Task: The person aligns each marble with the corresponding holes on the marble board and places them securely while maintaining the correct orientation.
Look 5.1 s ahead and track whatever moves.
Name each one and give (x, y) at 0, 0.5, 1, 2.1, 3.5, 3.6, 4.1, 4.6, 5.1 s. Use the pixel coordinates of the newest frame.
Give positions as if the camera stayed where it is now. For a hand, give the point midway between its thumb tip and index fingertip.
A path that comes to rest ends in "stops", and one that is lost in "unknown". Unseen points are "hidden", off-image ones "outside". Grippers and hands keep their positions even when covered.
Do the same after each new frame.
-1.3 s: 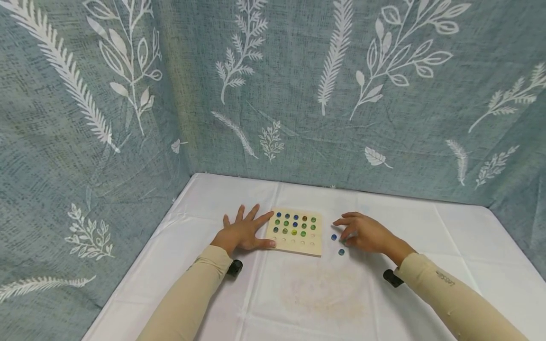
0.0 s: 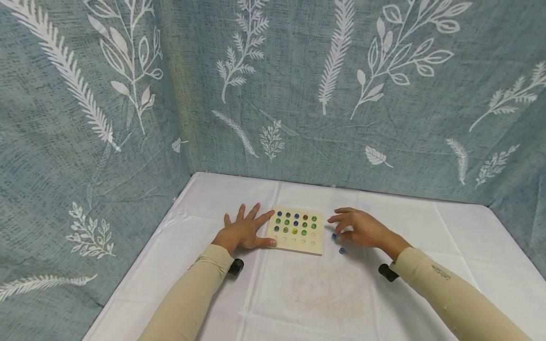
green glass marble: (340, 237) (331, 233) (322, 233) (313, 233) stops
right hand: (324, 235) (317, 234) (310, 231) (299, 233) (318, 235) (320, 236) (329, 246) (329, 249) (326, 244)

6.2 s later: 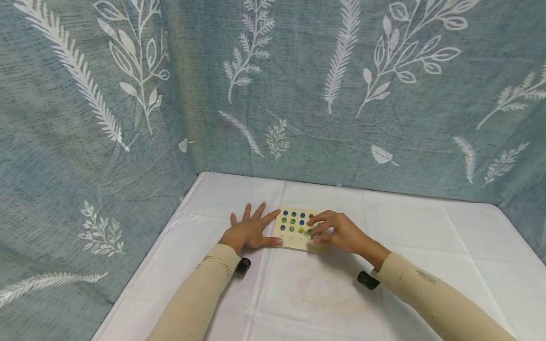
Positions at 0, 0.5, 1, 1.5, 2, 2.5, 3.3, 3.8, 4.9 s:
teal-blue glass marble: (314, 238) (298, 236) (286, 234) stops
blue glass marble: (350, 233) (350, 233) (350, 233) (350, 233) (350, 233) (350, 233) (350, 233) (350, 233) (327, 232)
right hand: (300, 236) (285, 235) (274, 232) (268, 235) (278, 229) (317, 224) (338, 228) (336, 228) (312, 227)

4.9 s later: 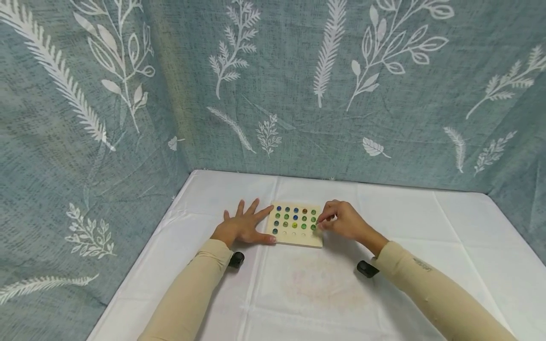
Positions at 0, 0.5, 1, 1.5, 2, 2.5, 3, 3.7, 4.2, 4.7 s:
blue glass marble: (320, 226) (311, 226) (300, 228) (295, 230) stops
right hand: (305, 223) (296, 224) (287, 226) (282, 228) (281, 232) (292, 228) (315, 224) (333, 228) stops

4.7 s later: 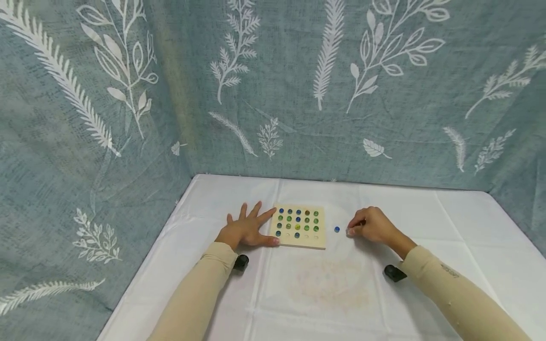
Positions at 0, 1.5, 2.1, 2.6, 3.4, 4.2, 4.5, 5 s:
amber glass marble: (350, 232) (327, 227) (319, 231) (316, 234) stops
right hand: (334, 228) (314, 225) (306, 229) (303, 231) (302, 232) (303, 234) (313, 227) (330, 223)

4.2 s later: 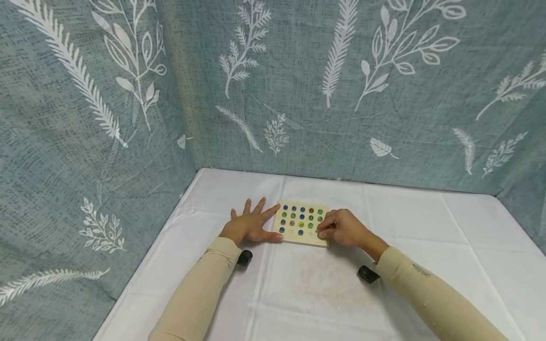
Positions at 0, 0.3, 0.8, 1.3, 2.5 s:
blue glass marble: hidden hidden (341, 228) (340, 228) (316, 229)
right hand: (306, 232) (317, 225) (334, 221) (326, 225) (304, 226)

